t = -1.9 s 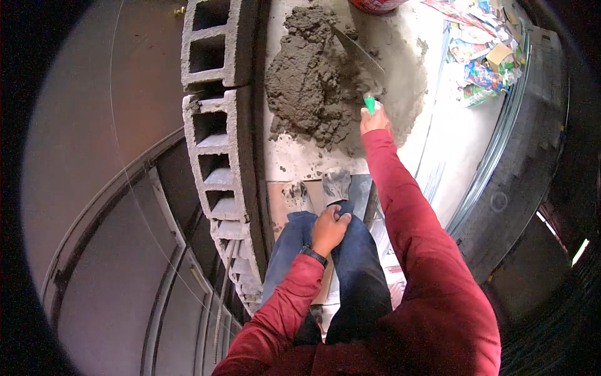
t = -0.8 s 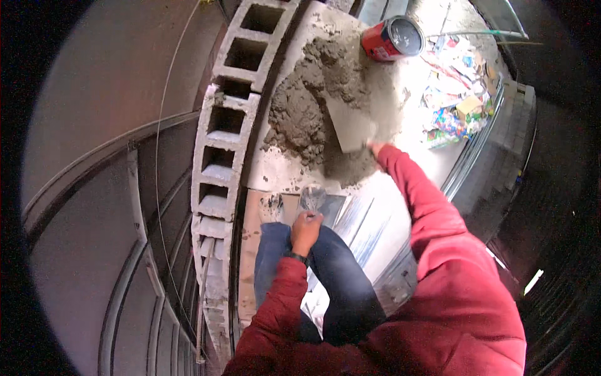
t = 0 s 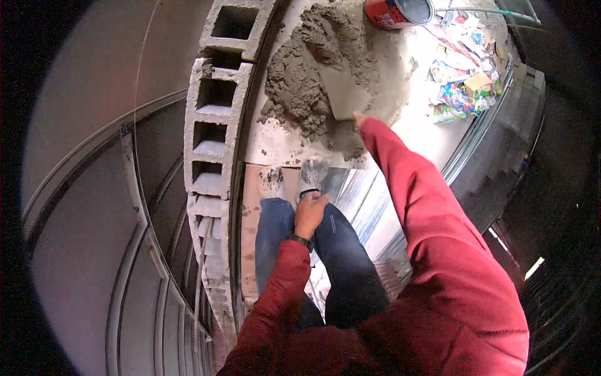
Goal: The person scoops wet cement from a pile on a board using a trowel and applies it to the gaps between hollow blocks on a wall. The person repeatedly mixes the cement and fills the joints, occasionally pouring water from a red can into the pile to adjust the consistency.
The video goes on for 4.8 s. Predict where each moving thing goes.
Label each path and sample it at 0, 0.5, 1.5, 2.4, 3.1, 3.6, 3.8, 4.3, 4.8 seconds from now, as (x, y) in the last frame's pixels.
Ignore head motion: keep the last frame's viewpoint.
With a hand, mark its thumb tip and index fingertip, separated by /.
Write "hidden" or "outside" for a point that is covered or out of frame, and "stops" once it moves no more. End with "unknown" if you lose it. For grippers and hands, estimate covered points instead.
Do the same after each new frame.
steel trowel with green handle: (346, 96) (347, 128) (274, 103) (286, 146) (348, 86) (395, 126) (389, 97) (385, 106) (398, 57)
left hand: (324, 197)/(317, 197) (320, 197)/(316, 198) (300, 201)/(290, 197) (313, 209)/(306, 211) (316, 207)/(307, 204) (320, 208)/(311, 206) (323, 205)/(313, 202) (324, 209)/(315, 204) (318, 200)/(309, 198)
right hand: (350, 109)/(360, 116) (351, 145)/(361, 152) (283, 111)/(280, 125) (302, 162)/(302, 178) (347, 105)/(331, 111) (387, 153)/(385, 154) (376, 116)/(377, 116) (387, 143)/(392, 142) (400, 85)/(408, 86)

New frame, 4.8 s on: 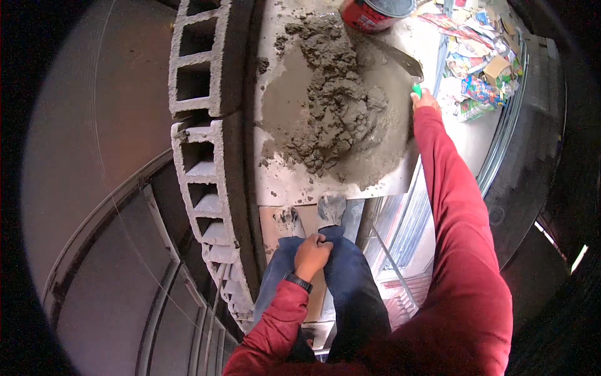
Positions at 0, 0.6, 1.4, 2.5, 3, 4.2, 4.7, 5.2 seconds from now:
steel trowel with green handle: (402, 60) (390, 79) (347, 84) (362, 124) (356, 139) (339, 170) (328, 150) (358, 185)
left hand: (327, 243)/(320, 240) (329, 243)/(322, 237) (322, 242)/(316, 236) (337, 252)/(330, 246) (336, 252)/(329, 246) (320, 273)/(315, 269) (332, 270)/(329, 264) (328, 264)/(326, 262)
right hand: (411, 93)/(421, 92) (416, 106)/(424, 97) (399, 93)/(394, 87) (367, 167)/(379, 160) (345, 177)/(349, 173) (345, 202)/(342, 212) (350, 187)/(353, 185) (375, 208)/(382, 210)

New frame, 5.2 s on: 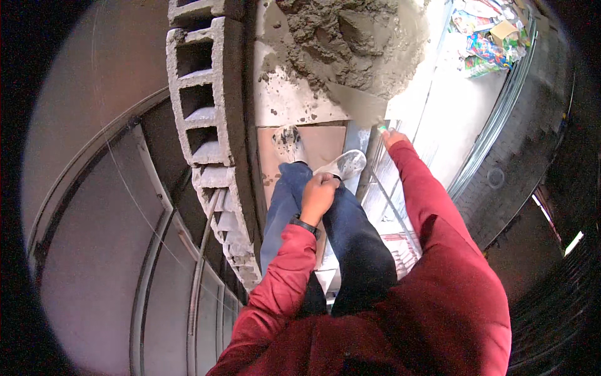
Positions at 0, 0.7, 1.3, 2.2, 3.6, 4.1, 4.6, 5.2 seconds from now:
steel trowel with green handle: (362, 106) (371, 103) (380, 115) (365, 54) (357, 40) (363, 54) (358, 45) (411, 59)
left hand: (335, 182)/(332, 183) (344, 186)/(341, 188) (340, 182)/(338, 183) (339, 172)/(335, 177) stops
right hand: (381, 130)/(389, 135) (385, 131)/(390, 132) (392, 157)/(391, 154) (370, 91)/(380, 88) (356, 64)/(356, 69) (375, 101)/(384, 94) (351, 77)/(350, 82) (403, 91)/(409, 94)

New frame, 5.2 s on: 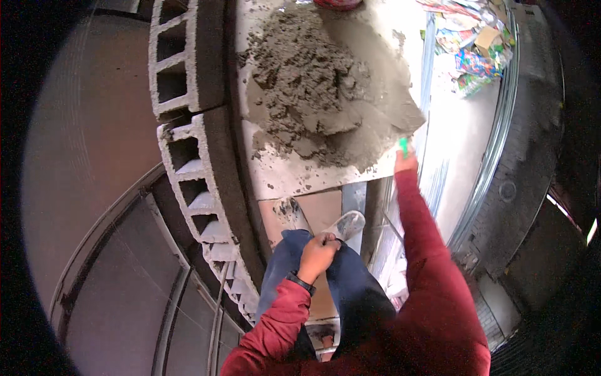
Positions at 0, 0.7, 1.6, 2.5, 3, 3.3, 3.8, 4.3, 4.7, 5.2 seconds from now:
steel trowel with green handle: (401, 111) (328, 8) (382, 76) (370, 157) (353, 105) (376, 132) (334, 99) (344, 114) (359, 150) (224, 238)
left hand: (334, 243)/(331, 243) (309, 231)/(303, 220) (335, 249)/(329, 243) (345, 252)/(338, 246) (341, 249)/(335, 245) (342, 250)/(336, 244) (335, 247)/(329, 239) (300, 289)/(294, 276) (299, 328)/(292, 319) (320, 323)/(314, 315)
right hand: (396, 147)/(403, 148) (351, 32)/(357, 24) (406, 96)/(410, 95) (365, 192)/(369, 185) (355, 152)/(365, 144) (368, 180)/(374, 171) (344, 122)/(339, 130) (365, 143)/(364, 148) (398, 173)/(399, 180) (249, 237)/(272, 228)

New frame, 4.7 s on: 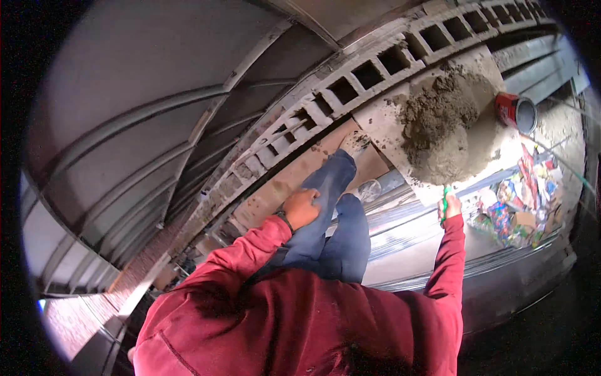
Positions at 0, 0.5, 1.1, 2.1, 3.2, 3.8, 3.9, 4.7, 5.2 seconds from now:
steel trowel with green handle: (445, 164) (368, 112) (299, 123) (322, 124) (454, 119) (445, 129) (444, 131) (410, 171) (286, 154)
left hand: (317, 206)/(316, 196) (322, 218)/(320, 210) (326, 222)/(324, 216) (323, 211)/(319, 204) (308, 187)/(309, 179) (312, 207)/(311, 200) (307, 210)/(307, 203) (275, 238)/(272, 233) (266, 242)/(265, 237)
right hand: (448, 191)/(442, 195) (403, 133)/(406, 142) (325, 115)/(326, 108) (345, 154)/(350, 146) (456, 130)/(458, 135) (441, 149)/(441, 153) (440, 153)/(441, 158) (416, 203)/(419, 207) (311, 164)/(315, 158)

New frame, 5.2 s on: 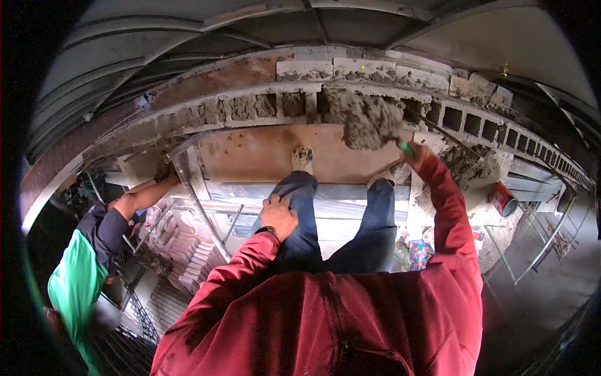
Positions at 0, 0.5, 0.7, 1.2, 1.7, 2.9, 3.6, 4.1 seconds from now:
steel trowel with green handle: (374, 126) (372, 120) (362, 143) (332, 130) (355, 136) (318, 131) (358, 164) (412, 206)
left hand: (291, 211)/(286, 202) (287, 218)/(283, 210) (287, 217)/(284, 209) (283, 217)/(278, 209) (281, 216)/(277, 209) (270, 214)/(267, 207) (284, 207)/(279, 199) (389, 259)/(393, 235)
right hand: (403, 157)/(405, 152) (391, 152)/(395, 143) (366, 183)/(369, 181) (342, 159)/(335, 166) (341, 178)/(350, 171) (293, 173)/(311, 160) (359, 200)/(357, 201) (397, 207)/(393, 208)

